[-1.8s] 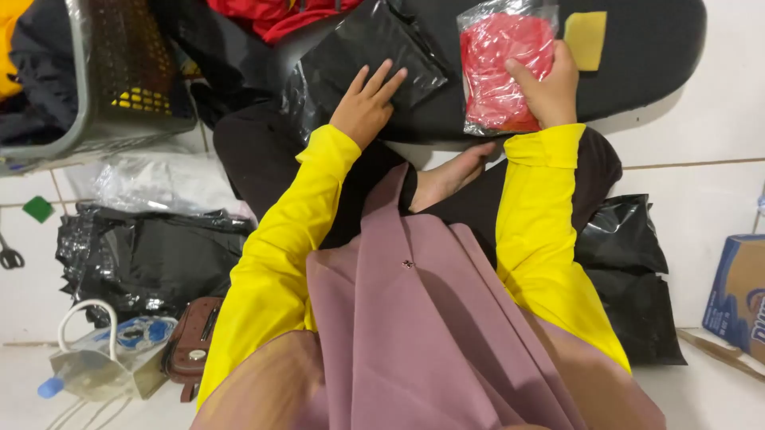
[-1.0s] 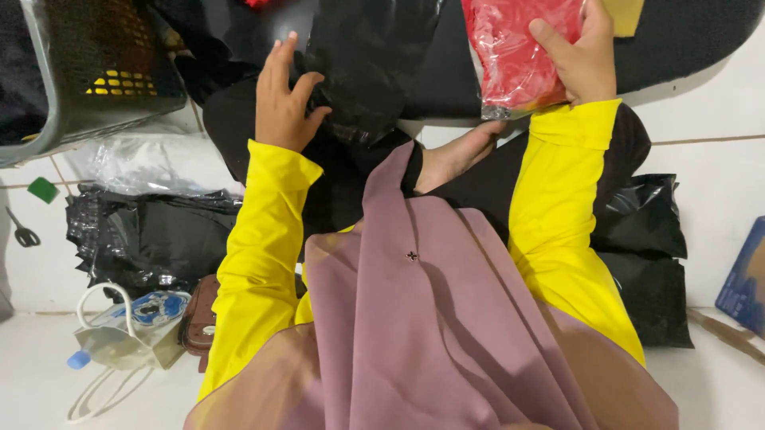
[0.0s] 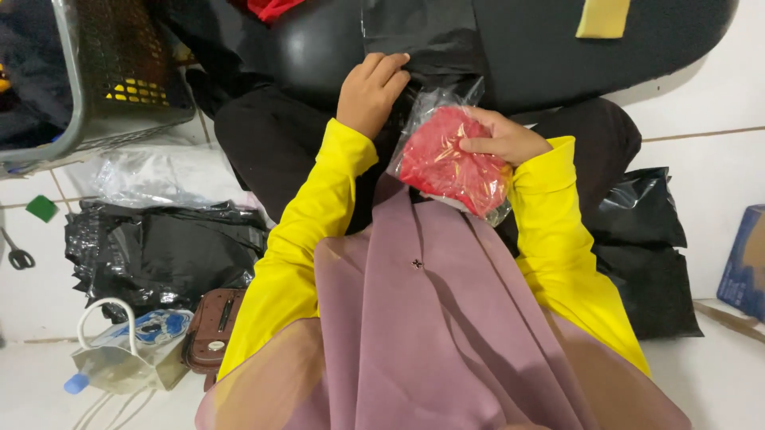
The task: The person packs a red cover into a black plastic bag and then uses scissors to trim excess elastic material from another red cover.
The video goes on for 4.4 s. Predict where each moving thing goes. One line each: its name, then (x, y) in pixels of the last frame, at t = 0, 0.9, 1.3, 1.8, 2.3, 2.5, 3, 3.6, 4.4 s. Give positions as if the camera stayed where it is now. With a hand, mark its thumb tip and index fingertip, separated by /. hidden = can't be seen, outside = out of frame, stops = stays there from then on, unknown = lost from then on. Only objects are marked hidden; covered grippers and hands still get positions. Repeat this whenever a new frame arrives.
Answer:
folded red cover in clear wrapper: (454, 155) (456, 112) (440, 120) (448, 118) (436, 118) (435, 119) (420, 120) (407, 114) hidden
black plastic mailer bag: (423, 36) (402, 24) (394, 26) (396, 35) (385, 40) (389, 41) (393, 41) (398, 36) (412, 69)
left hand: (401, 71)/(403, 74) (400, 125)/(414, 84) (414, 89)/(404, 82) (408, 103)/(422, 100) (400, 97)/(404, 99) (402, 103)/(412, 100) (389, 106)/(399, 108) (405, 117)/(399, 109) (420, 165)/(420, 160)
right hand: (459, 141)/(442, 117) (466, 90)/(465, 69) (445, 105)/(446, 90) (452, 93)/(452, 80) (462, 101)/(472, 92) (452, 101)/(466, 92) (407, 187)/(403, 103) (414, 135)/(399, 101) (430, 141)/(434, 147)

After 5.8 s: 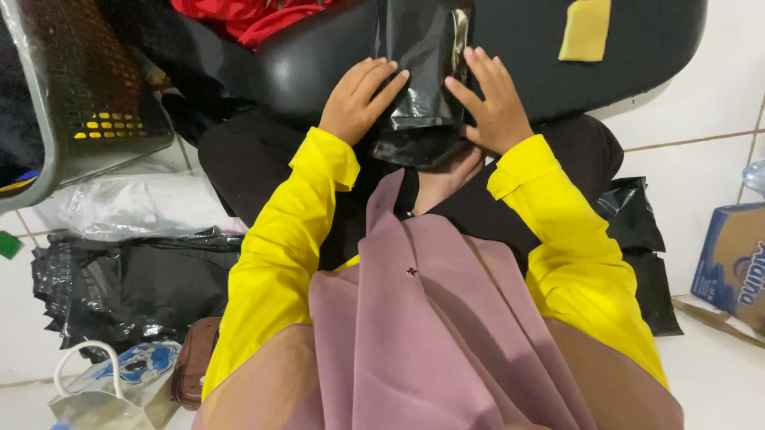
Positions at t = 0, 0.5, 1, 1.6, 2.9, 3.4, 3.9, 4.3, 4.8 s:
left hand: (388, 83)/(405, 73) (385, 126)/(382, 128) (389, 119)/(382, 122) (388, 108)/(384, 109) (433, 79)/(428, 28) (432, 77)/(426, 29) (425, 67)/(426, 27) (413, 57)/(420, 41) (393, 80)/(381, 39)
right hand: (462, 115)/(447, 83) (463, 123)/(462, 129) (480, 109)/(474, 119) (425, 115)/(435, 73) (382, 125)/(387, 73) (387, 138)/(388, 73) (394, 136)/(390, 73) (400, 133)/(394, 81) (469, 68)/(446, 51)

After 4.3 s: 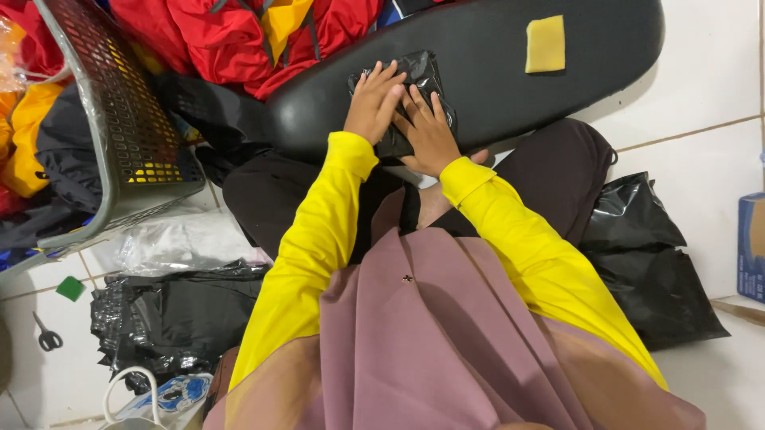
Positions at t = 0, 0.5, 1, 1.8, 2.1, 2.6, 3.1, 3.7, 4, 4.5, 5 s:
black plastic mailer bag: (404, 100) (405, 103) (413, 95) (403, 90) (436, 135) (611, 224) (614, 219) (614, 219) hidden hidden hidden
red cover with gray elastic trim: (225, 43) (225, 43) (225, 43) (225, 43) (225, 43) (225, 43) (225, 43) (225, 43) (225, 43) (225, 43) (222, 20)
left hand: (398, 87)/(405, 73) (382, 107)/(369, 75) (402, 105)/(381, 85) (394, 109)/(384, 90) (420, 153)/(413, 126) (409, 166)/(404, 144) (384, 167)/(382, 150) (388, 97)/(386, 81) (287, 12)/outside (265, 2)/(170, 2) (229, 32)/(217, 23)
right hand: (399, 155)/(387, 110) (447, 88)/(427, 78) (410, 100)/(417, 61) (403, 99)/(434, 52) (467, 133)/(506, 92) (650, 227)/(687, 239) (692, 211)/(725, 211) (446, 86)/(447, 57) (408, 76)/(413, 38) (409, 75)/(416, 42) (411, 75)/(419, 41)

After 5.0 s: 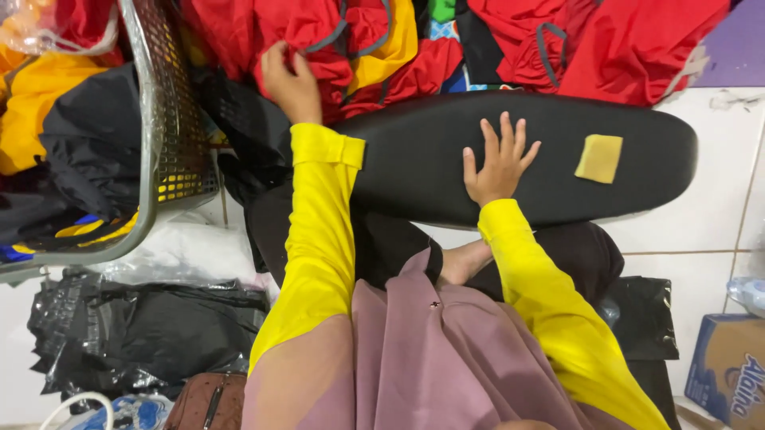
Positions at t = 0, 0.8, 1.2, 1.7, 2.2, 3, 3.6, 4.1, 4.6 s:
red cover with gray elastic trim: (305, 54) (443, 147) (417, 143) (421, 140) (423, 145) (417, 139) (422, 226) (522, 173) (511, 174)
yellow sponge: (599, 158) (599, 158) (599, 158) (599, 158) (557, 156) (460, 214) (744, 341) (587, 202) (553, 180)
left hand: (295, 56)/(287, 44) (411, 118)/(432, 113) (423, 178)/(392, 158) (436, 193)/(437, 176) (445, 207)/(434, 184) (451, 210)/(439, 189) (394, 203)/(411, 150) (395, 150)/(380, 122) (479, 224)/(477, 226)
right hand: (467, 149)/(483, 121) (467, 147)/(484, 120) (489, 138)/(480, 119) (532, 165)/(538, 153) (539, 158)/(560, 158) (445, 214)/(454, 201) (685, 329)/(706, 330) (580, 190)/(592, 182) (539, 170)/(579, 146)

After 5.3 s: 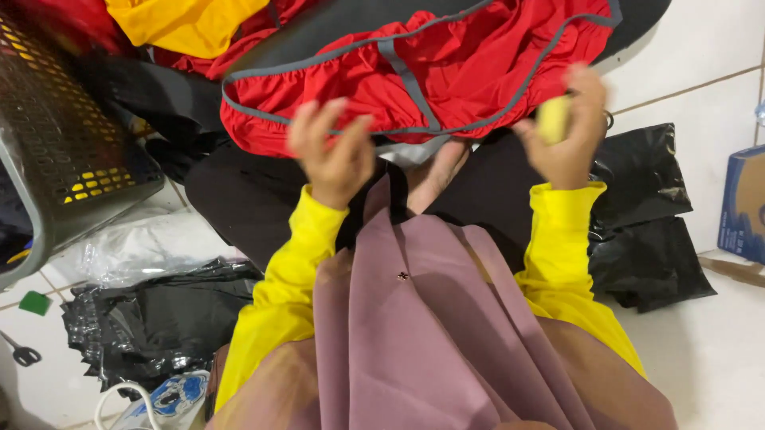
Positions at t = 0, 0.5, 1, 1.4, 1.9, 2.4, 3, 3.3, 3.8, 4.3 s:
red cover with gray elastic trim: (412, 86) (432, 78) (446, 123) (407, 192) (394, 285) (396, 294) (382, 297) (368, 305) (375, 290) (370, 279)
yellow sponge: (552, 119) outside outside stops
black-handled scissors: (607, 119) hidden hidden hidden hidden (648, 103) (530, 208) (518, 255) (522, 305) (552, 311)
left hand: (358, 126)/(369, 117) (389, 62)/(382, 57) (410, 145)/(360, 169) (370, 219)/(361, 233) (389, 305)/(420, 309) (410, 295)/(401, 297) (413, 297)/(438, 296) (421, 308)/(453, 303) (463, 364)/(475, 337) (404, 360)/(387, 330)
right hand: (514, 117)/(563, 79) outside (607, 104)/(594, 102) (622, 95)/(610, 105) (607, 110)/(603, 126) (635, 106)/(656, 87) (527, 258)/(502, 187) (474, 271)/(481, 234) (479, 324)/(470, 277) (489, 316)/(522, 278)

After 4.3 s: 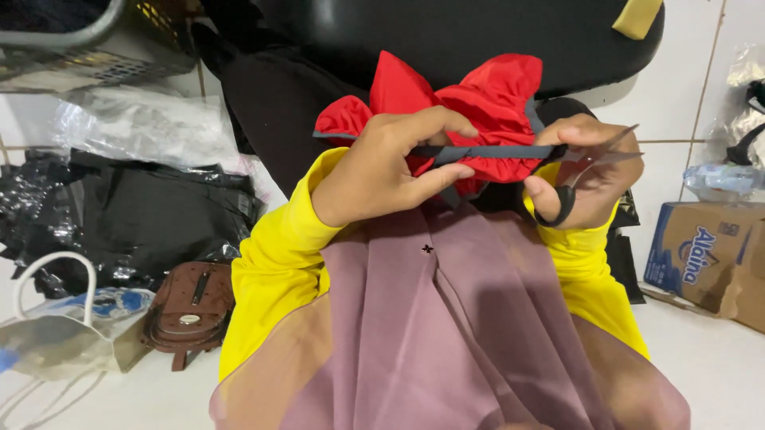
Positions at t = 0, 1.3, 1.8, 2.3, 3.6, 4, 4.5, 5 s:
red cover with gray elastic trim: (448, 119) (429, 113) (519, 147) (517, 153) (449, 126) (442, 130) stops
black-handled scissors: (580, 171) (590, 225) (683, 215) (649, 170) (531, 190) (496, 189) stops
left hand: (471, 172)/(471, 136) (451, 162)/(461, 163) (528, 204)/(530, 200) (537, 206)/(545, 222) (477, 142)/(498, 109) (481, 164)/(498, 126) (489, 173)/(505, 131) (485, 177)/(494, 139)
right hand: (528, 174)/(566, 137) (537, 252)/(524, 180) (640, 256)/(618, 184) (605, 202)/(618, 144) (490, 201)/(532, 160) (470, 186)/(510, 185) (482, 183)/(511, 184) (498, 179)/(505, 182)

